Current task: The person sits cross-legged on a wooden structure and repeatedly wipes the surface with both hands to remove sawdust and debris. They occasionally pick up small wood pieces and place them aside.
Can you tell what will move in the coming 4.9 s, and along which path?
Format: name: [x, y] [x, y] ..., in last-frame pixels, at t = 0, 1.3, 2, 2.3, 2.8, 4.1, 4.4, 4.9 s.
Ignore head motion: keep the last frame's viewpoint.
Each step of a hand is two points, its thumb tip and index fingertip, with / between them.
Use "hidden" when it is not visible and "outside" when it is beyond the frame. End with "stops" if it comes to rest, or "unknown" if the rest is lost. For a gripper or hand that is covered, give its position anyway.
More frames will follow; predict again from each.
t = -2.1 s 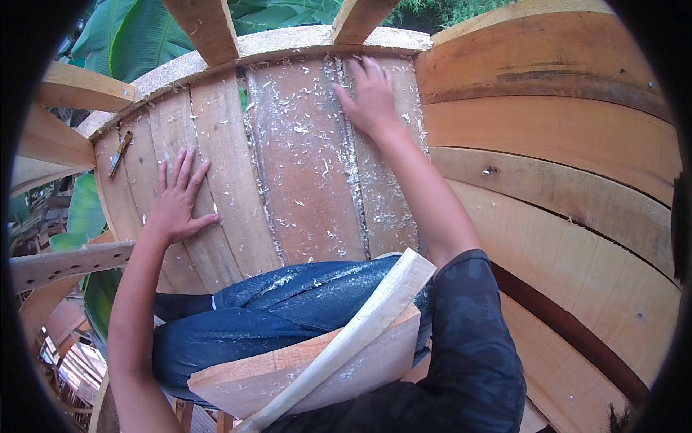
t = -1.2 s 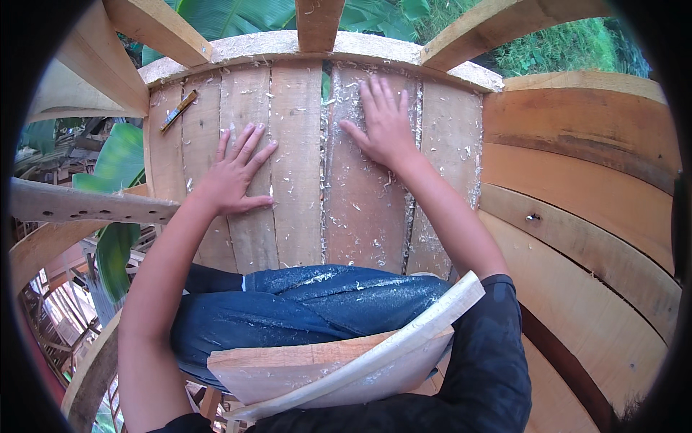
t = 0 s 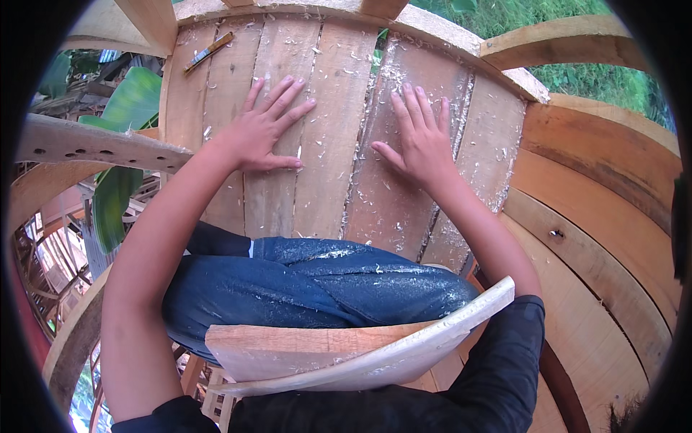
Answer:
right hand: [372, 139]/[392, 91] [372, 175]/[362, 139] [387, 167]/[404, 123] [389, 259]/[363, 217] [449, 150]/[481, 121] [427, 158]/[443, 122] [457, 192]/[490, 171] [433, 227]/[466, 195]

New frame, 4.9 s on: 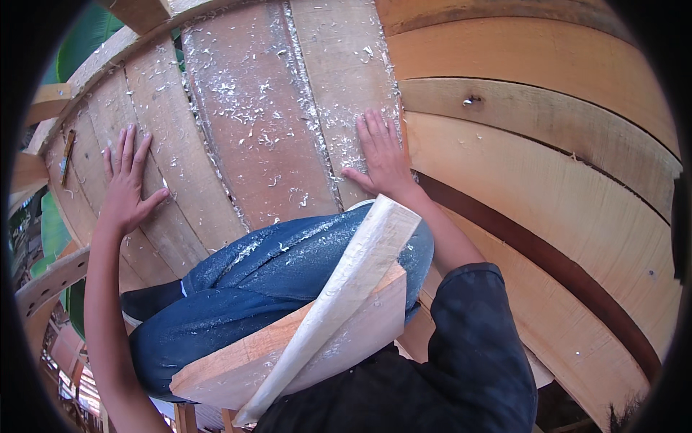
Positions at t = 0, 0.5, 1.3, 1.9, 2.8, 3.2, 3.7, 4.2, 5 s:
thin orange wood strip: hidden [416, 212] [398, 177] [391, 190] [409, 144] [396, 155] [370, 174] stops
right hand: [341, 168]/[357, 117] [376, 128]/[378, 110] [390, 243]/[398, 236] [389, 266]/[393, 264] [376, 165]/[400, 141] [374, 157]/[389, 146] [373, 147]/[387, 124] [350, 99]/[369, 69] [293, 56]/[320, 21]

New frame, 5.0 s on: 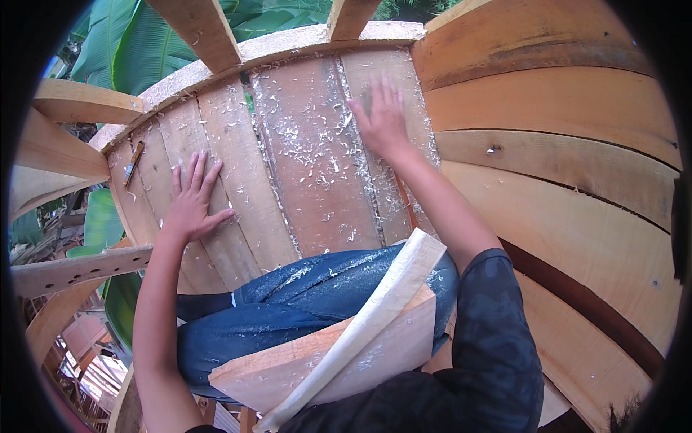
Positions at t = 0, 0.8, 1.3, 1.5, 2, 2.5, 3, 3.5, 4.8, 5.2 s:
right hand: [346, 108]/[366, 77] [292, 154]/[293, 113] [349, 169]/[352, 154] [358, 135]/[356, 105] [377, 161]/[365, 143] [372, 157]/[370, 157] [368, 155]/[359, 141] [373, 155]/[371, 147] [387, 167]/[356, 145] [390, 195]/[363, 172]

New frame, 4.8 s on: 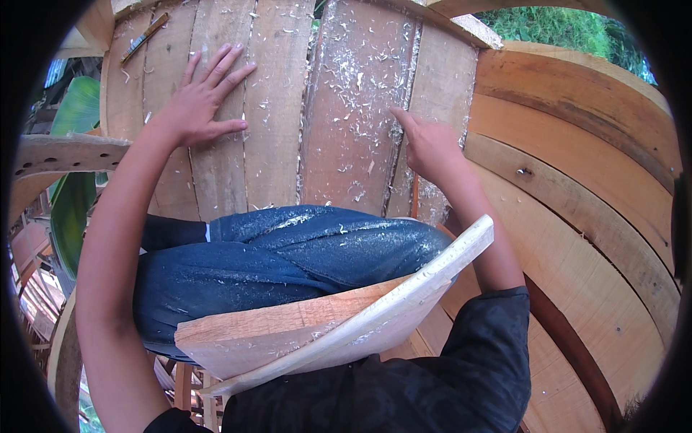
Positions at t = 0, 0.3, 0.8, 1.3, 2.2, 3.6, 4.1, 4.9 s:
right hand: [417, 141]/[395, 109] [410, 170]/[390, 137] [408, 157]/[387, 124] [414, 136]/[394, 105] [422, 75]/[405, 40] [429, 81]/[403, 32] [430, 65]/[416, 19] [326, 68]/[346, 24]

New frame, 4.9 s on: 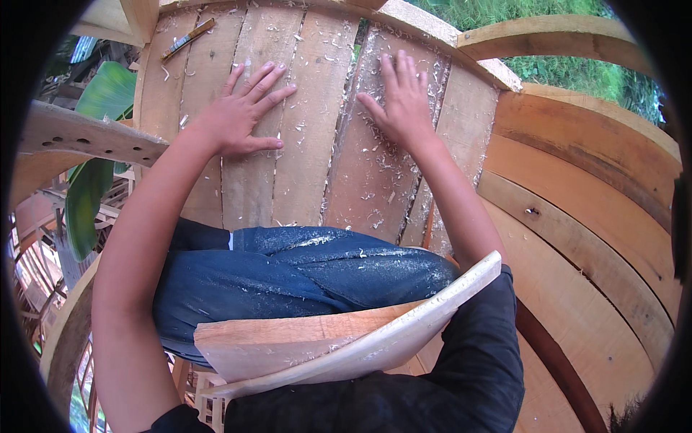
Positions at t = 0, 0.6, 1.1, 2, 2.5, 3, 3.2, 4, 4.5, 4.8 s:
yellow utility knife: [188, 38] [188, 38] [188, 38] [188, 38] [188, 38] [186, 38] [217, 43] [378, 62] [413, 99] [445, 109]
left hand: [278, 143]/[291, 84] [324, 213]/[357, 183] [319, 122]/[346, 89] [335, 94]/[340, 47] [331, 62]/[311, 20] [192, 35]/[184, 23] [216, 50]/[212, 40] [386, 66]/[365, 53] [327, 43]/[318, 37] [226, 31]/[204, 17]
right hand: [358, 97]/[381, 57] [342, 115]/[359, 69] [327, 125]/[336, 80] [360, 65]/[391, 40] [320, 107]/[337, 64] [341, 149]/[348, 102] [367, 144]/[383, 99] unknown

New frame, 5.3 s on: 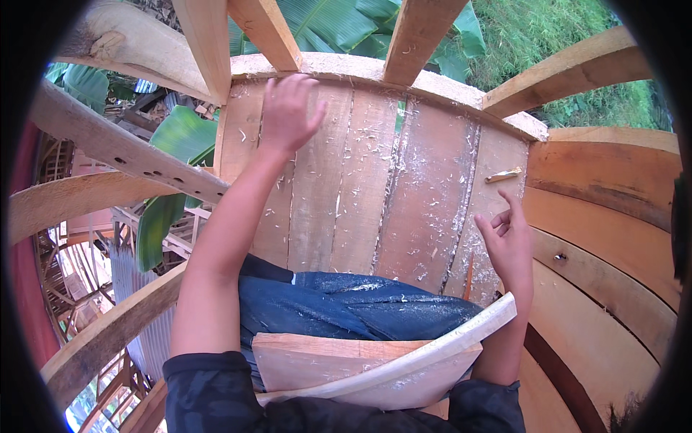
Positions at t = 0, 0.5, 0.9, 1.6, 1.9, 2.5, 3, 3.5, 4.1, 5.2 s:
left hand: [326, 108]/[308, 79] [395, 187]/[404, 146] [408, 177]/[409, 133] [384, 180]/[388, 165] [395, 156]/[393, 145] [271, 101]/[251, 91] [330, 107]/[296, 84] [311, 130]/[273, 109] [301, 100]/[287, 91] [392, 155]/[372, 112]
right hand: [477, 217]/[499, 192] [450, 218]/[462, 199] [435, 221]/[448, 215] [436, 222]/[450, 215] [437, 222]/[451, 216] [439, 222]/[452, 216] [439, 221]/[451, 215] stops

